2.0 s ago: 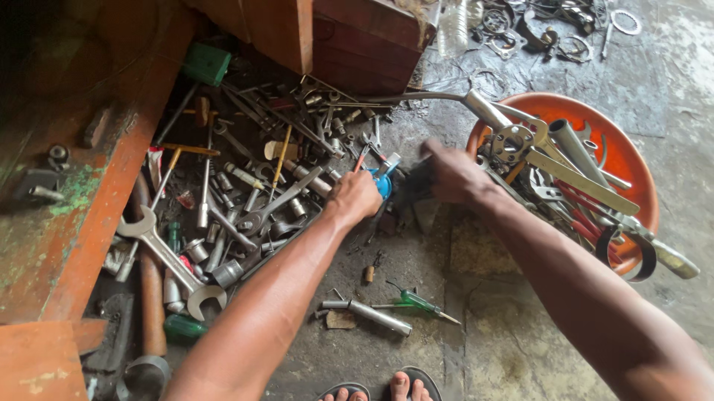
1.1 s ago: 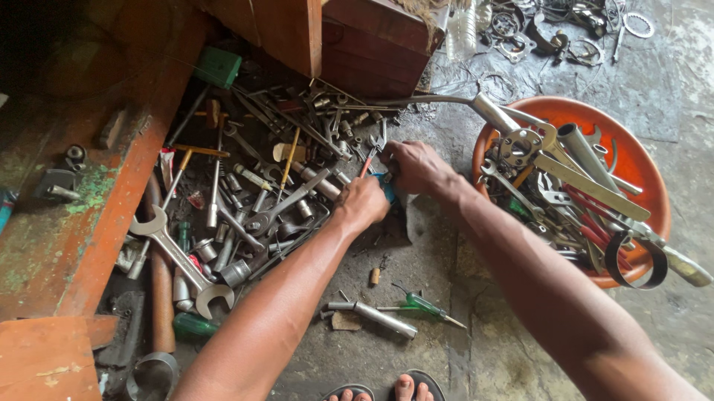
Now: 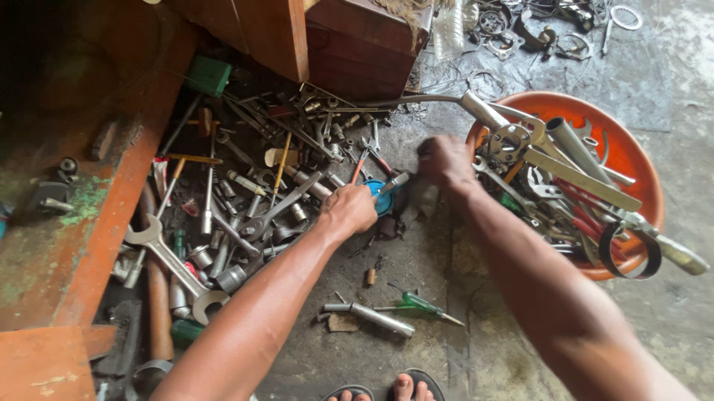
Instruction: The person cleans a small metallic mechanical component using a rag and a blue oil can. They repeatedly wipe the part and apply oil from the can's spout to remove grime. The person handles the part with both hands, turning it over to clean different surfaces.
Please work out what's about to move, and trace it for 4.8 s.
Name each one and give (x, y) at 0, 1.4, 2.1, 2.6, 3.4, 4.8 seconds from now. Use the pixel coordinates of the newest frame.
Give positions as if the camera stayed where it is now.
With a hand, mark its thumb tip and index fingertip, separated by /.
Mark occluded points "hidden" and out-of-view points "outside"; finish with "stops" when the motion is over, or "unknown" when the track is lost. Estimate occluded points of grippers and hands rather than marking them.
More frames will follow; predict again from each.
blue oil can: (379, 197) (361, 218) (345, 210) (344, 207) (347, 220) (342, 212)
dark grey rag: (418, 189) (390, 198) (384, 201) (335, 171) (358, 176) (360, 170)
left hand: (372, 202)/(362, 212) (328, 194)/(317, 214) (314, 191)/(307, 211) (311, 192)/(305, 215) (317, 199)/(315, 212) (309, 196)/(303, 213)
right hand: (425, 163)/(423, 156) (363, 166)/(355, 163) (359, 185)/(344, 173) (355, 184)/(333, 165) (357, 179)/(344, 167) (365, 183)/(349, 160)

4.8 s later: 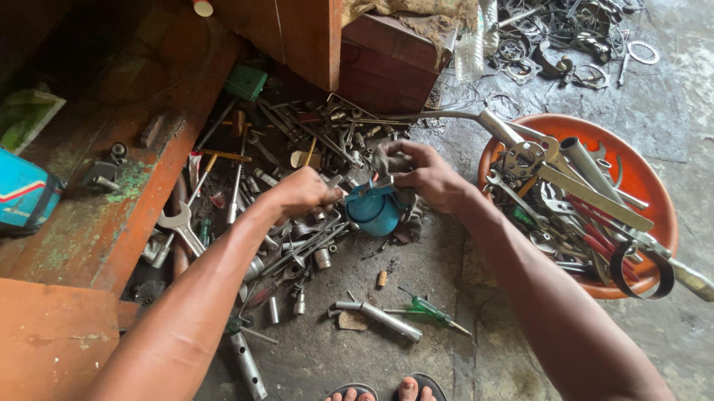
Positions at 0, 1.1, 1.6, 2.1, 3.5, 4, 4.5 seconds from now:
blue oil can: (371, 209) (358, 194) (358, 197) (358, 209) (361, 170) (369, 166) (384, 170)
dark grey rag: (393, 169) (391, 202) (394, 203) (396, 226) (400, 177) (399, 182) (410, 190)
left hand: (343, 191)/(336, 207) (328, 187)/(323, 200) (333, 195)/(329, 209) (335, 187)/(323, 201) (322, 164)/(315, 187) (343, 167)/(341, 190) (360, 168)/(355, 197)
right hand: (395, 181)/(383, 160) (385, 167)/(374, 165) (391, 176)/(386, 193) (401, 201)/(392, 214) (416, 137)/(398, 154) (406, 146)/(410, 140) (420, 151)/(414, 161)

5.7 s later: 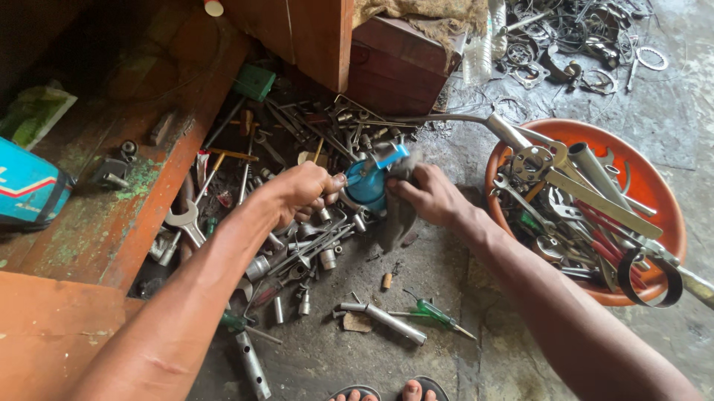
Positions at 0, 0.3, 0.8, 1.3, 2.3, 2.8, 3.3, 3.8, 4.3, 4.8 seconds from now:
blue oil can: (367, 183) (376, 190) (344, 162) (367, 162) (347, 157) (355, 159) (386, 171) (385, 161) (377, 196) (369, 170)
dark grey rag: (397, 209) (414, 181) (410, 184) (408, 164) (418, 146) (421, 168) (409, 183) (408, 177) (400, 195) (383, 179)
left hand: (342, 176)/(330, 200) (337, 184)/(325, 202) (312, 169)/(302, 181) (339, 166)/(329, 180) (323, 157)/(314, 176) (330, 160)/(320, 178) (365, 168)/(356, 184) (373, 166)/(363, 186) (348, 176)/(347, 187) (348, 166)/(344, 185)
right hand: (394, 182)/(390, 189) (424, 180)/(416, 177) (422, 151)/(418, 168) (406, 154)/(403, 155) (459, 137)/(445, 124) (428, 140)/(434, 133) (415, 185)/(402, 163) (410, 173)/(401, 151) (408, 193)/(389, 180) (385, 201)/(383, 191)

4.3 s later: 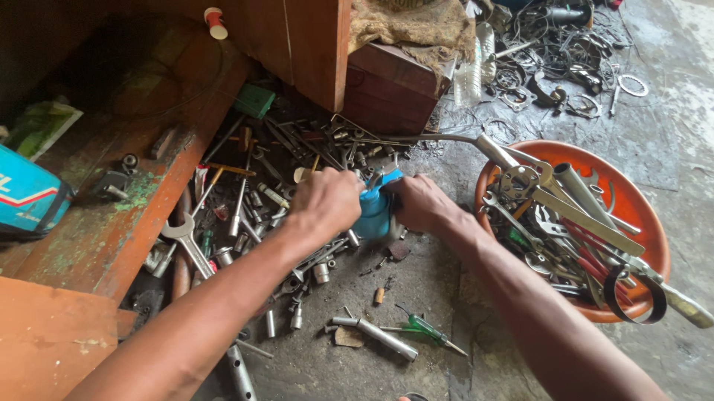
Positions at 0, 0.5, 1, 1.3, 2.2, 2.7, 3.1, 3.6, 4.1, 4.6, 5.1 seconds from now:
blue oil can: (371, 211) (363, 185) (360, 185) (359, 174) (351, 164) (338, 155) (352, 182) (370, 237) (357, 261) (367, 243) (367, 202)
dark grey rag: (394, 209) (377, 194) (374, 218) (374, 217) (364, 182) (341, 213) (435, 190) (408, 243) (375, 242) (377, 215) (377, 191)
left hand: (344, 192)/(343, 202) (344, 182)/(339, 200) (349, 178)/(340, 206) (344, 168)/(338, 191) (342, 170)/(338, 194) (342, 161)/(341, 187) (341, 180)/(328, 202) (342, 215)/(338, 219) (343, 229)/(329, 227) (335, 209)/(331, 215) (346, 189)/(331, 187)
right hand: (402, 208)/(383, 195) (379, 216)/(377, 206) (390, 214)/(380, 181) (392, 216)/(401, 203) (362, 194)/(365, 174) (343, 214)/(336, 207) (454, 168)/(443, 173) (377, 214)/(369, 215) (370, 233)/(365, 237) (376, 225)/(385, 230) (385, 187)/(384, 192)

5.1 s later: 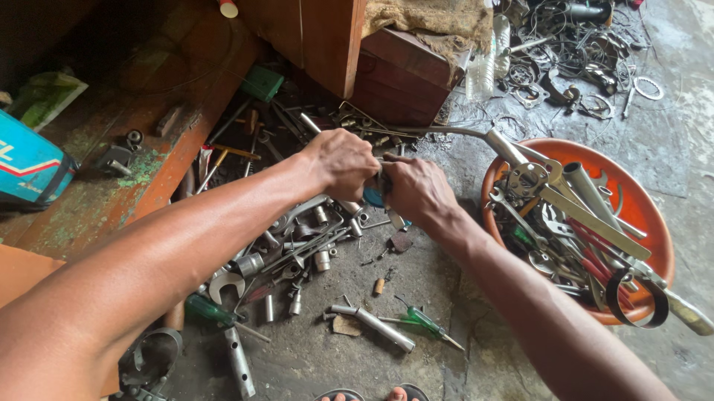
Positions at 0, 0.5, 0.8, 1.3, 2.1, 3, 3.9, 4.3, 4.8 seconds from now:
blue oil can: (374, 192) (348, 184) (344, 186) (354, 199) (347, 180) (353, 152) (367, 155) (365, 153) (360, 177)
dark grey rag: (384, 180) (397, 228) (400, 217) (373, 235) (392, 199) (360, 172) (385, 163) (388, 135) (365, 215)
left hand: (353, 177)/(337, 174) (332, 168)/(306, 167) (333, 169)/(305, 171) (369, 144)/(371, 133) (337, 149)/(337, 158) (332, 117)/(330, 154) (351, 107)/(346, 140) (359, 113)/(346, 145) (351, 134)/(345, 150)
right hand: (392, 177)/(392, 182) (408, 200)/(401, 198) (394, 221)/(382, 189) (372, 206)/(363, 196) (409, 170)/(408, 160) (355, 183)/(355, 177) (405, 132)/(389, 127) (394, 142)/(386, 133) (388, 150)/(366, 165)

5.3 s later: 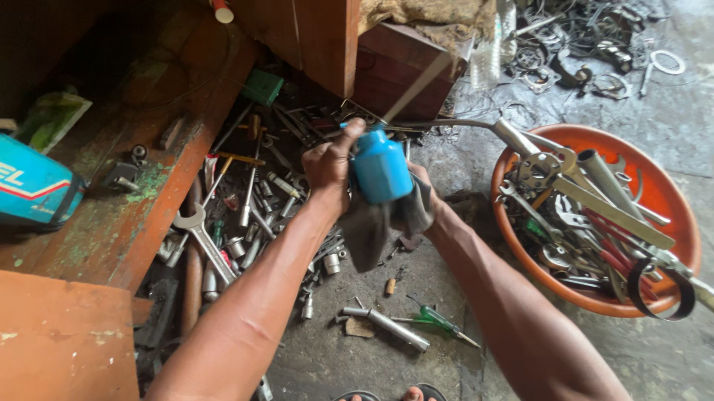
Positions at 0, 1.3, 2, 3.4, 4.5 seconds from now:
blue oil can: (380, 167) (343, 156) (373, 154) (388, 147) (438, 135)
dark grey rag: (379, 223) (392, 212) (393, 163) (412, 150) (458, 166)
left hand: (357, 124)/(346, 151) (314, 114)/(314, 139) (367, 116)/(369, 130) (376, 122)/(387, 129) (429, 110)/(442, 113)
right hand: (391, 160)/(366, 172) (411, 229)/(400, 225) (398, 142)/(383, 148) (378, 204)/(369, 188) (408, 203)/(399, 201)

